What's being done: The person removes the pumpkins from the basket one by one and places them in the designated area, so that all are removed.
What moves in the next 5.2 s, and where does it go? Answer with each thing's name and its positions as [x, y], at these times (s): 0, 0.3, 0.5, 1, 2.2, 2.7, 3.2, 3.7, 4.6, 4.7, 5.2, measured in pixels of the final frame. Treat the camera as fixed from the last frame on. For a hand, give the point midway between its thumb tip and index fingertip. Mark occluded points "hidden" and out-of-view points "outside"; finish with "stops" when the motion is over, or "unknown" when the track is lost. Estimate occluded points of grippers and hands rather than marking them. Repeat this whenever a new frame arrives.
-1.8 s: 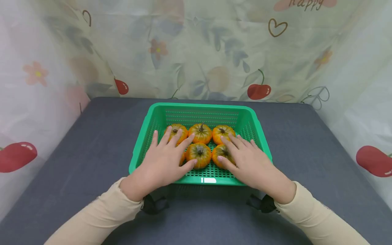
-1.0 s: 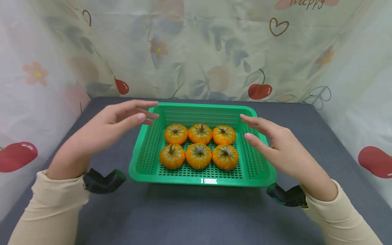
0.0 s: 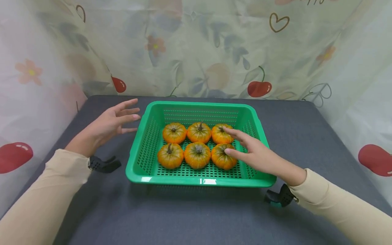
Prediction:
small orange pumpkin: [224, 156] [224, 156] [224, 156] [224, 156] [223, 166] [223, 166] [226, 157] [238, 145] [277, 120] [281, 118] [290, 116]
left hand: [141, 108] [145, 116] [147, 118] stops
right hand: [223, 139] [220, 141] [219, 142] [219, 149] [217, 164] [217, 164] [219, 154] [231, 141] [272, 115] [275, 114] [284, 111]

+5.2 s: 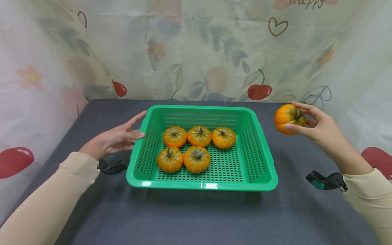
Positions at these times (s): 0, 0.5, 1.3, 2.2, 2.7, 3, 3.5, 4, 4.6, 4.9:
small orange pumpkin: [290, 119] [283, 130] [278, 139] stops
right hand: [285, 114] [278, 124] [272, 132] [269, 134] [269, 133] [269, 133] [270, 133] [277, 124] [279, 105] [267, 100]

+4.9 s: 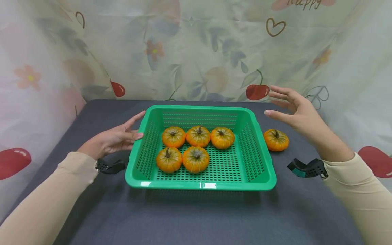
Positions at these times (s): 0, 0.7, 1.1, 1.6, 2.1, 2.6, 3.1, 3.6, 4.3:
right hand: [265, 100] [217, 117] [200, 133] [192, 145] [191, 151] [191, 156] stops

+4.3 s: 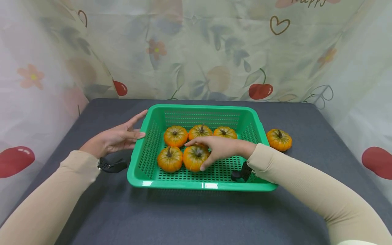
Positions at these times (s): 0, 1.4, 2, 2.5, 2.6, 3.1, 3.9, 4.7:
small orange pumpkin: [197, 158] [224, 132] [253, 123] [277, 122] [281, 122] [301, 126] [309, 134] [309, 141]
right hand: [193, 156] [220, 128] [248, 121] [272, 119] [277, 120] [295, 122] [305, 130] [304, 135]

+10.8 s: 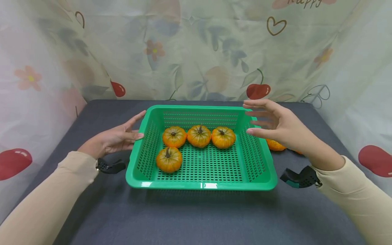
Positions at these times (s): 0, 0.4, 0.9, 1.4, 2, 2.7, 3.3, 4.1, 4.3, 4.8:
small orange pumpkin: [169, 160] [169, 160] [169, 160] [169, 160] [169, 160] [168, 164] [169, 164] [171, 162] [172, 160] [171, 149]
right hand: [244, 117] [210, 128] [187, 135] [176, 145] [171, 153] [170, 160] [171, 161] [171, 160] [171, 158] [171, 148]

